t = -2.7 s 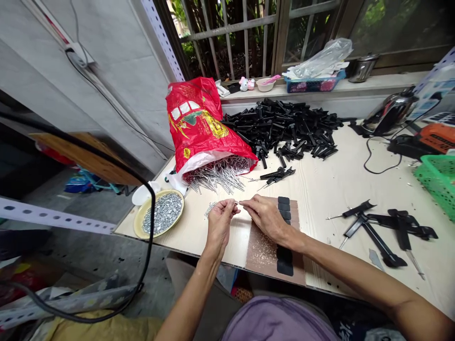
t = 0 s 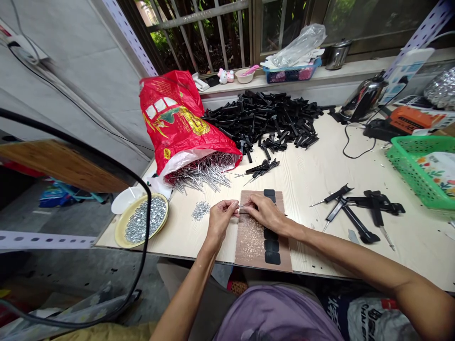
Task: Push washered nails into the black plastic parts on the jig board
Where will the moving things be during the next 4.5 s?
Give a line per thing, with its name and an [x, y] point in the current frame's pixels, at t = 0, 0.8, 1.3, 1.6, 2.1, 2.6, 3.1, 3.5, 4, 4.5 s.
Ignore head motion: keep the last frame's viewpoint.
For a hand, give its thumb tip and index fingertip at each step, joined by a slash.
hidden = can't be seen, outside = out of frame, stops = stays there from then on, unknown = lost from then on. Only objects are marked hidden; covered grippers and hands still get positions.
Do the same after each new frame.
black plastic part with nail: [255, 210] [302, 216] [303, 217] [304, 217] [311, 218] hidden hidden hidden [344, 217] [344, 217]
black plastic part with nail: [259, 169] [259, 169] [259, 169] [259, 169] [259, 169] [264, 168] [256, 154] [259, 175] [243, 207] [254, 205]
left hand: [239, 203]/[239, 205] [253, 203]/[252, 198] [250, 204]/[249, 200] [249, 204]/[248, 199] [246, 205]/[247, 200] [227, 210]/[230, 205] [189, 219]/[194, 215] [190, 217]/[194, 216] [208, 209]/[211, 209] [220, 206]/[222, 203]
right hand: [246, 207]/[247, 210] [281, 215]/[279, 220] unknown

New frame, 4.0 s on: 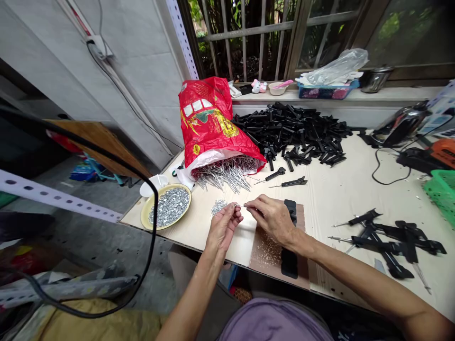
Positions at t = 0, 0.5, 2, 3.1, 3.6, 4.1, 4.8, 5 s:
black plastic part with nail: [267, 210] [278, 210] [281, 217] [341, 240] [345, 246] [347, 245] hidden hidden
left hand: [236, 205]/[236, 206] [248, 205]/[247, 203] [262, 209]/[263, 210] [273, 212]/[272, 208] [273, 212]/[272, 208] [273, 212]/[272, 208] [270, 212]/[272, 209] [247, 213]/[249, 208]
right hand: [250, 210]/[245, 207] [259, 208]/[257, 207] [273, 213]/[272, 217] [309, 235]/[304, 241] [309, 238]/[306, 245] [308, 243]/[304, 245] [318, 201]/[314, 201] [283, 187]/[282, 187]

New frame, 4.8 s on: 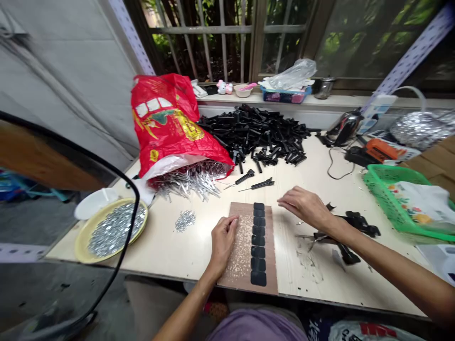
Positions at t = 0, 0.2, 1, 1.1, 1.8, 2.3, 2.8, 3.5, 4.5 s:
black plastic part with nail: [261, 185] [262, 186] [252, 208] [246, 212] [219, 230] [227, 232] [237, 233] [244, 233] [257, 230]
left hand: [237, 222]/[241, 218] [212, 227]/[216, 221] [175, 235]/[178, 235] [175, 235]/[176, 236] [173, 235]/[176, 236] [188, 234]/[189, 232] [201, 236]/[202, 233] [211, 235]/[211, 237] [230, 234]/[226, 236]
right hand: [282, 205]/[280, 205] [252, 192]/[251, 192] [237, 215]/[228, 210] [228, 223]/[218, 218] [197, 240]/[188, 236] [205, 239]/[197, 234] [214, 239]/[213, 237] [222, 239]/[222, 236] [237, 234]/[239, 237]

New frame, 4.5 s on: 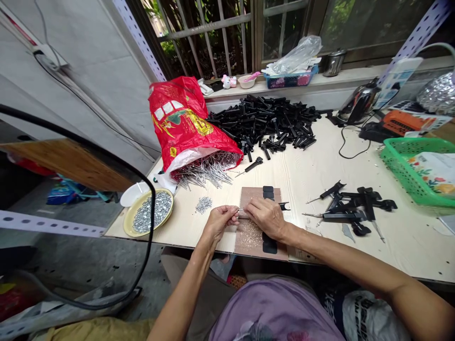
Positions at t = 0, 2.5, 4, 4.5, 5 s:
black plastic part with nail: [266, 208] [304, 210] hidden [308, 197] [308, 197]
black plastic part with nail: [253, 165] [253, 165] [248, 170] [242, 200] [250, 216]
right hand: [247, 209]/[249, 213] [277, 213]/[276, 219] [238, 175]/[233, 174] [233, 200]/[225, 198] [240, 218]/[233, 215]

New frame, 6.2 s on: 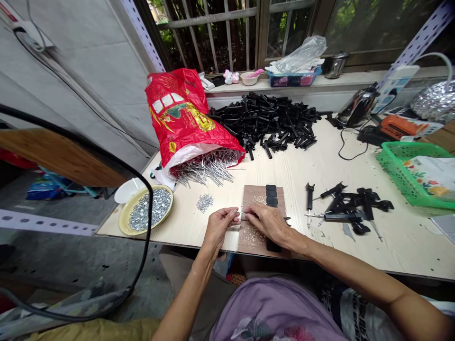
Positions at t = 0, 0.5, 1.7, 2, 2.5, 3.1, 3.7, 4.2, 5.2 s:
black plastic part with nail: [264, 216] [269, 212] [266, 211] [268, 212] [302, 199] [302, 196] [310, 210] hidden hidden
left hand: [238, 212]/[238, 209] [243, 207]/[242, 205] [251, 207]/[249, 212] [255, 209]/[252, 213] [258, 201]/[259, 200] [256, 202]/[257, 200] [257, 202]/[259, 201] [253, 203]/[258, 201] [241, 170]/[243, 171]
right hand: [249, 215]/[246, 214] [252, 210]/[252, 211] [257, 211]/[256, 212] [261, 213]/[260, 215] [285, 204]/[282, 206] [285, 208]/[280, 213] [284, 215]/[281, 221] [277, 185]/[278, 187] [251, 170]/[249, 169]

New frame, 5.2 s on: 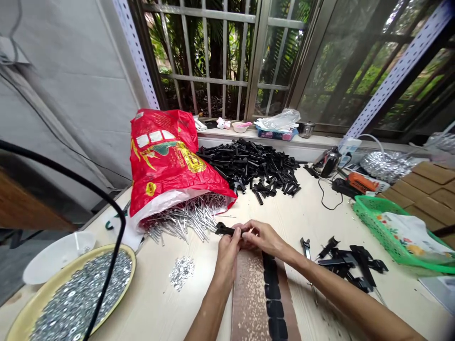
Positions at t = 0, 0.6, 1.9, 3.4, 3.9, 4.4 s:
bunch of black plastic parts: [227, 230] [231, 225] [228, 225] [224, 232] [173, 305] [150, 307]
left hand: [240, 228]/[240, 226] [243, 220]/[241, 217] [244, 221]/[243, 223] [243, 236]/[237, 225] [190, 297]/[183, 279] [170, 318]/[176, 298]
right hand: [249, 225]/[246, 223] [251, 219]/[248, 218] [271, 193]/[264, 194] [237, 251]/[229, 226] [201, 266]/[178, 275] [221, 221]/[222, 220]

